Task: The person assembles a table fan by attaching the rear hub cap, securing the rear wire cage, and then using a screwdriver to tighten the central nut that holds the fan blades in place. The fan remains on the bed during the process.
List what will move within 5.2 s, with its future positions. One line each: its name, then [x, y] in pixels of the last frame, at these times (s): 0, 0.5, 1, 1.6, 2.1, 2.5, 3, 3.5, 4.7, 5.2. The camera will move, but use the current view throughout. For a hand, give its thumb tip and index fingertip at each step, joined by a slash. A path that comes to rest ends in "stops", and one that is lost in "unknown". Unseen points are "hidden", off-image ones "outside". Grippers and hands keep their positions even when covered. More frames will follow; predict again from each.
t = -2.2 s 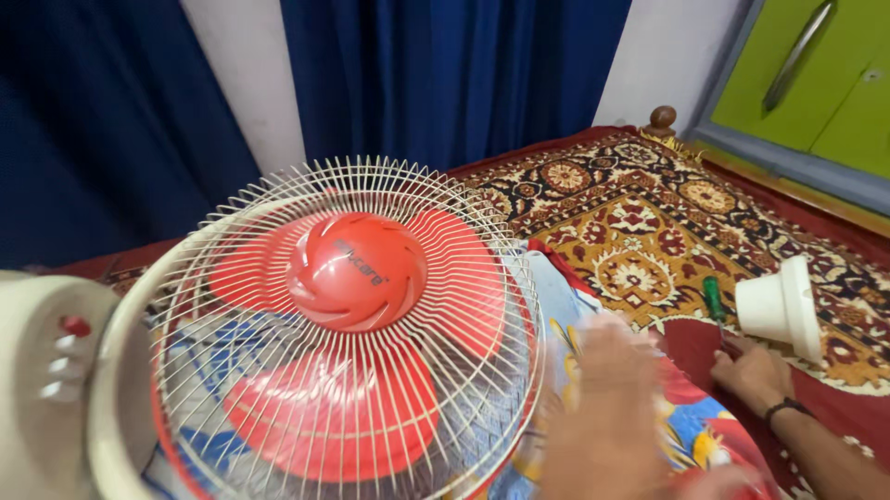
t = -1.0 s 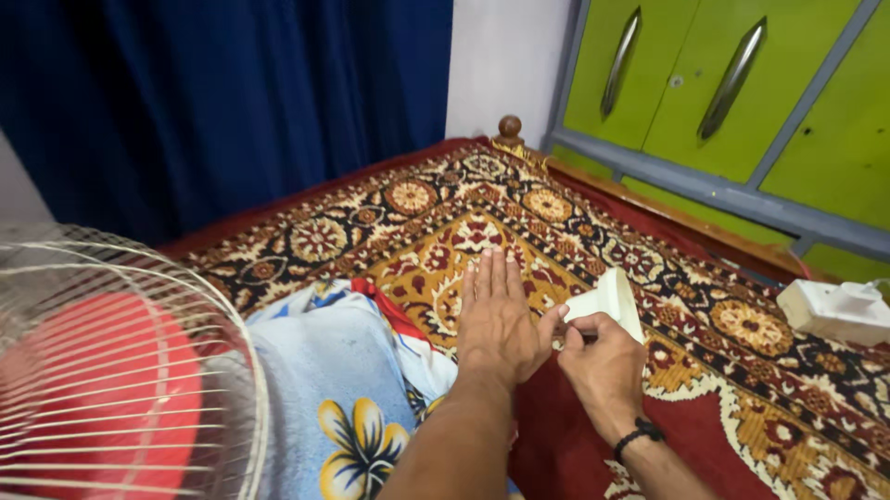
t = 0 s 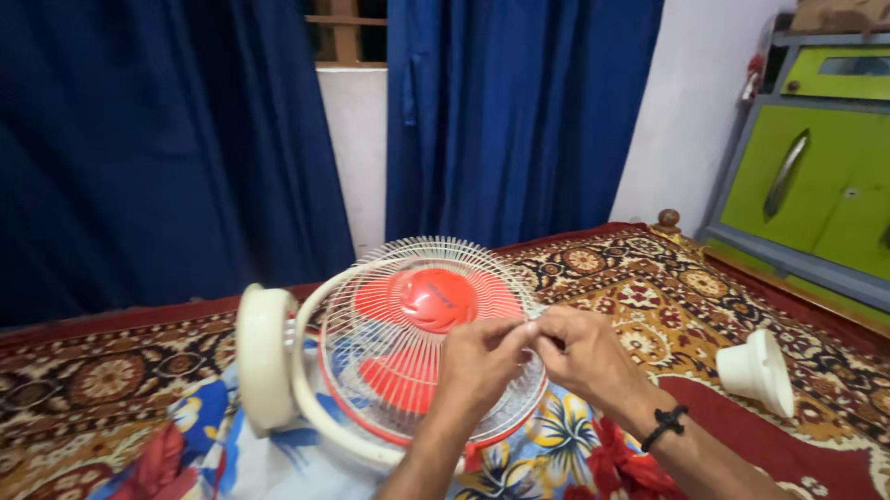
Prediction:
green-handled screwdriver: hidden [523, 414] [530, 422] [538, 450] [545, 443] [540, 446] [545, 442] [540, 428] [527, 451] [534, 453]
left hand: [527, 326]/[531, 329] [485, 410]/[481, 414] [473, 416]/[474, 414] [467, 479]/[463, 450] [467, 473]/[461, 440] [472, 468]/[464, 446] [472, 460]/[469, 440] [480, 453]/[469, 426] outside/[431, 374] [478, 493]/[429, 383]
right hand: [534, 335]/[529, 334] [527, 412]/[521, 411] [531, 442]/[519, 418] [542, 469]/[522, 446] [566, 457]/[549, 439] [555, 459]/[539, 443] [550, 447]/[542, 436] [570, 417]/[559, 405] [557, 432]/[539, 438] [568, 445]/[556, 447]

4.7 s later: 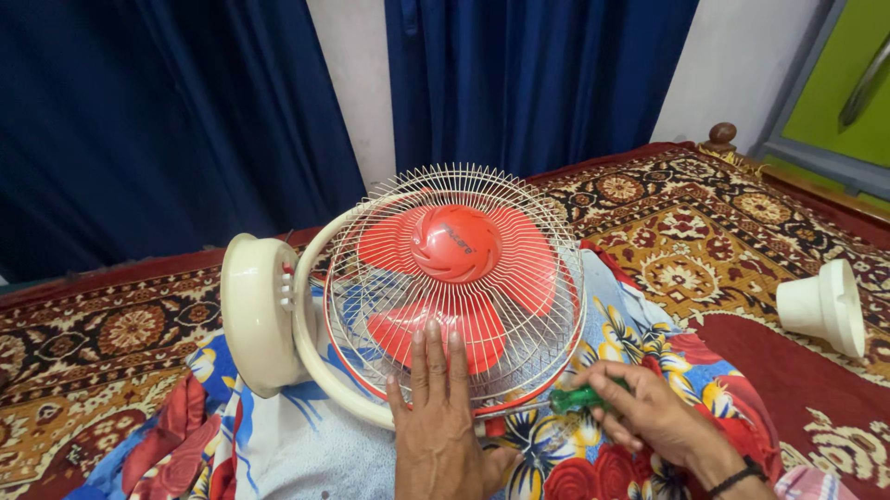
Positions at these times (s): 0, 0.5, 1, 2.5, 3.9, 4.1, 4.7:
green-handled screwdriver: [559, 401] [566, 401] hidden [561, 401] [554, 400] [552, 400] [547, 386]
left hand: [516, 462]/[447, 327] [506, 450]/[447, 334] [464, 361]/[456, 347] [521, 464]/[451, 339] [502, 394]/[411, 327] [501, 399]/[413, 334] [463, 430]/[424, 322]
right hand: [595, 381]/[573, 387] [606, 393]/[590, 394] [532, 333]/[525, 332] [597, 391]/[578, 387] [590, 386]/[572, 384] [588, 390]/[572, 388] [575, 369]/[566, 365]

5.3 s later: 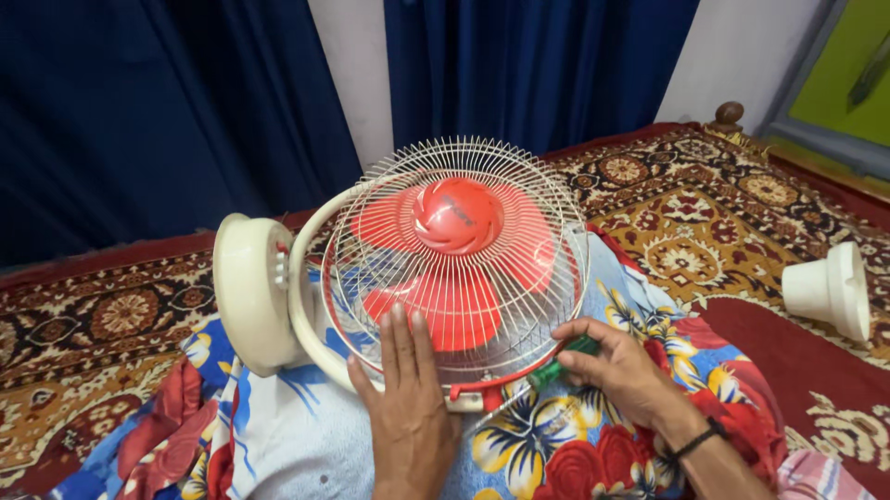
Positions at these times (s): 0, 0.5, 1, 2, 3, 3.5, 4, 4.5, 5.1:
green-handled screwdriver: [540, 378] [556, 366] [625, 348] [615, 295] [849, 284] outside outside outside [722, 245]
white wire fan grille with red center cap: [458, 225] [458, 225] [458, 225] [456, 195] [704, 138] [821, 206] [817, 269] [752, 272] [752, 272]
left hand: [446, 399]/[412, 308] [474, 417]/[414, 319] [399, 297]/[330, 269] [356, 238]/[299, 228] [660, 122]/[591, 104] [786, 189]/[718, 164] [802, 263]/[732, 229] [870, 234]/[778, 188] [707, 184]/[620, 128]
right hand: [561, 359]/[554, 341] [596, 345]/[595, 337] [625, 292]/[619, 288] [611, 255]/[607, 201] [859, 233]/[878, 187] outside outside outside [713, 194]/[724, 148]

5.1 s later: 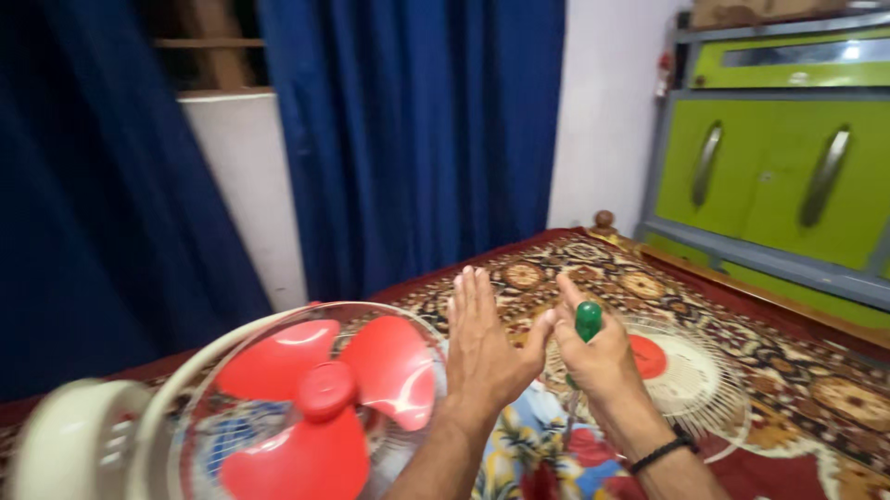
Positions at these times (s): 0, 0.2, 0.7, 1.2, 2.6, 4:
green-handled screwdriver: [578, 368] [488, 392] [444, 390] [418, 420] [401, 437] [404, 438]
red three-blade fan propeller: [325, 392] [325, 392] [360, 396] stops
left hand: [548, 318]/[472, 271] [449, 369]/[378, 317] [375, 436]/[322, 382] [372, 427]/[333, 389] [381, 451]/[337, 369] [388, 449]/[335, 373]
right hand: [560, 322]/[564, 279] [495, 322]/[486, 309] [472, 352]/[475, 344] [450, 403]/[457, 391] [431, 434]/[425, 439] [437, 436]/[432, 431]

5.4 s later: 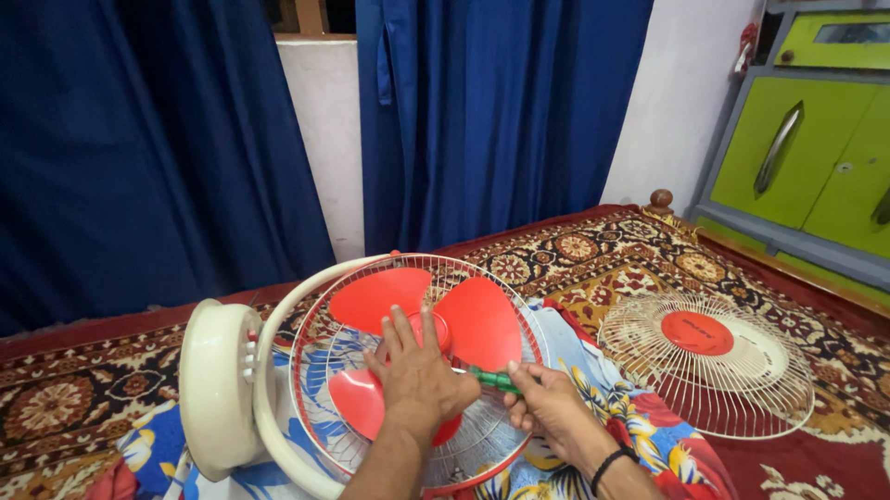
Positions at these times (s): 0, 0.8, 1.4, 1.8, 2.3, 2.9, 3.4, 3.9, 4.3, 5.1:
green-handled screwdriver: [478, 375] [481, 369] [528, 359] [513, 361] [477, 358] [477, 346] [478, 347] [475, 346] [477, 347] [482, 350]
left hand: [470, 378]/[419, 311] [486, 406]/[407, 325] [488, 411]/[401, 327] [489, 411]/[403, 328] [490, 417]/[407, 333] [494, 416]/[411, 335] [499, 411]/[413, 337] [498, 407]/[412, 337] [498, 411]/[411, 339] [487, 436]/[418, 338]
right hand: [513, 371]/[502, 377] [518, 368]/[511, 361] [570, 357]/[558, 361] [556, 345]/[543, 350] [496, 339]/[490, 356] [488, 326]/[489, 349] [488, 338]/[487, 342] [492, 333]/[490, 342] [493, 336]/[494, 347] [489, 344]/[491, 344]

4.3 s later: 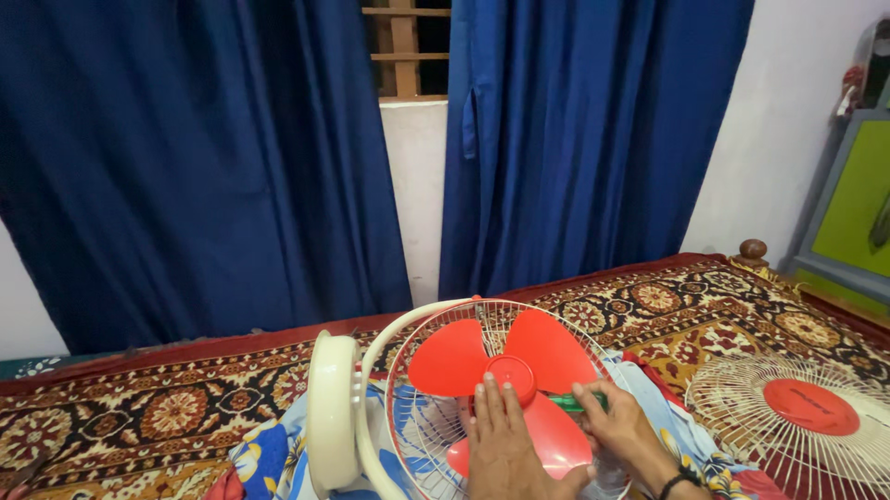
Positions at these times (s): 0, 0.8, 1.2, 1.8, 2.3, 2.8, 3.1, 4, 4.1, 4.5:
green-handled screwdriver: [559, 401] [565, 405] [574, 411] stops
red three-blade fan propeller: [508, 381] [515, 384] stops
left hand: [587, 471]/[498, 387] [577, 496]/[506, 387] outside/[510, 378] outside/[514, 381] stops

